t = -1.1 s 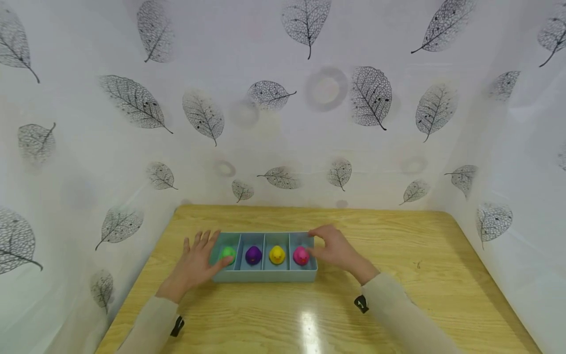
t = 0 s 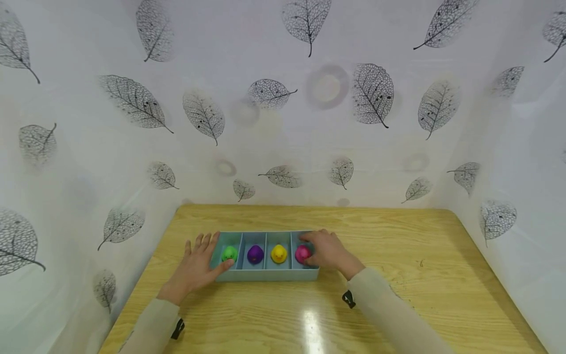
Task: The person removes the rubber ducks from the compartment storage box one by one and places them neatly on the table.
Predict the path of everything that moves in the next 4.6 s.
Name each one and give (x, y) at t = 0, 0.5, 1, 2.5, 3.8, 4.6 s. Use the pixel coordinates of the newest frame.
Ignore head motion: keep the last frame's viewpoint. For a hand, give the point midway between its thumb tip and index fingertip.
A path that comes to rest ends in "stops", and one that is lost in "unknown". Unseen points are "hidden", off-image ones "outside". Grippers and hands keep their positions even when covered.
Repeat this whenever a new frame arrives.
pink rubber duck: (303, 255) (303, 255) (303, 252) (327, 235) (346, 233) (346, 235)
right hand: (302, 251) (301, 253) (300, 253) (323, 236) (344, 234) (344, 236)

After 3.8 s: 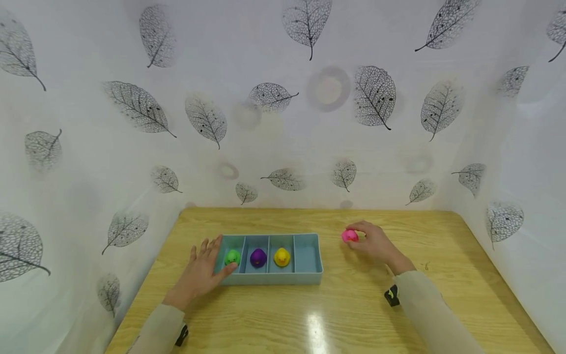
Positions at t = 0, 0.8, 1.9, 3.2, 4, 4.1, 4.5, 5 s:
right hand: (347, 237) (347, 238) (347, 240) (324, 232) (299, 242) (297, 243) (291, 247) (288, 251)

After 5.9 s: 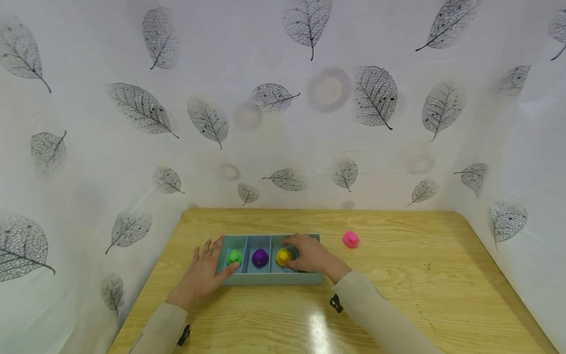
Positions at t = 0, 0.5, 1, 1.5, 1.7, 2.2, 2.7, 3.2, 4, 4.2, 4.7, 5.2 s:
yellow rubber duck: (284, 258) (283, 258) (282, 257) (283, 257) (283, 256) (282, 256) (283, 253) (286, 247) (299, 238) (308, 236) (324, 234) (344, 230)
right hand: (284, 255) (284, 255) (281, 259) (281, 258) (280, 258) (281, 258) (281, 254) (282, 250) (296, 239) (304, 236) (320, 234) (341, 229)

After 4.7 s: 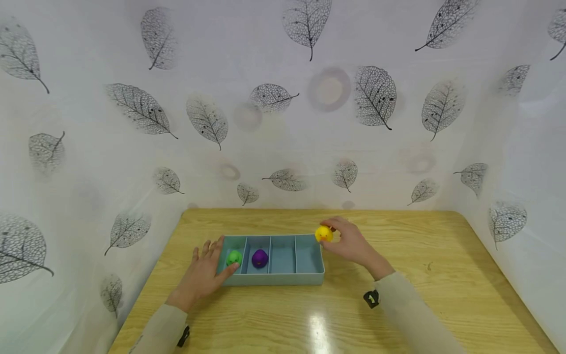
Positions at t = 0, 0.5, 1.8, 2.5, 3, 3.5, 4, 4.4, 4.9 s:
yellow rubber duck: (324, 234) (343, 231) (369, 232) (369, 235) stops
right hand: (320, 235) (341, 229) (369, 230) (368, 234) (367, 235) (367, 238) (368, 238) (368, 238) (368, 231)

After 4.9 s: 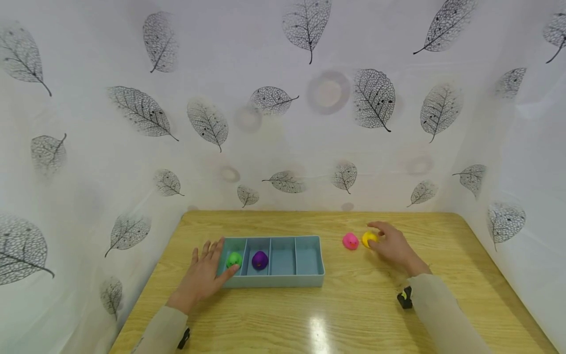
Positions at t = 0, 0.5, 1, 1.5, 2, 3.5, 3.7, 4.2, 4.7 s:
right hand: (367, 233) (351, 227) (331, 228) (317, 231) (307, 233) (280, 245) (276, 248) (272, 248) (266, 250)

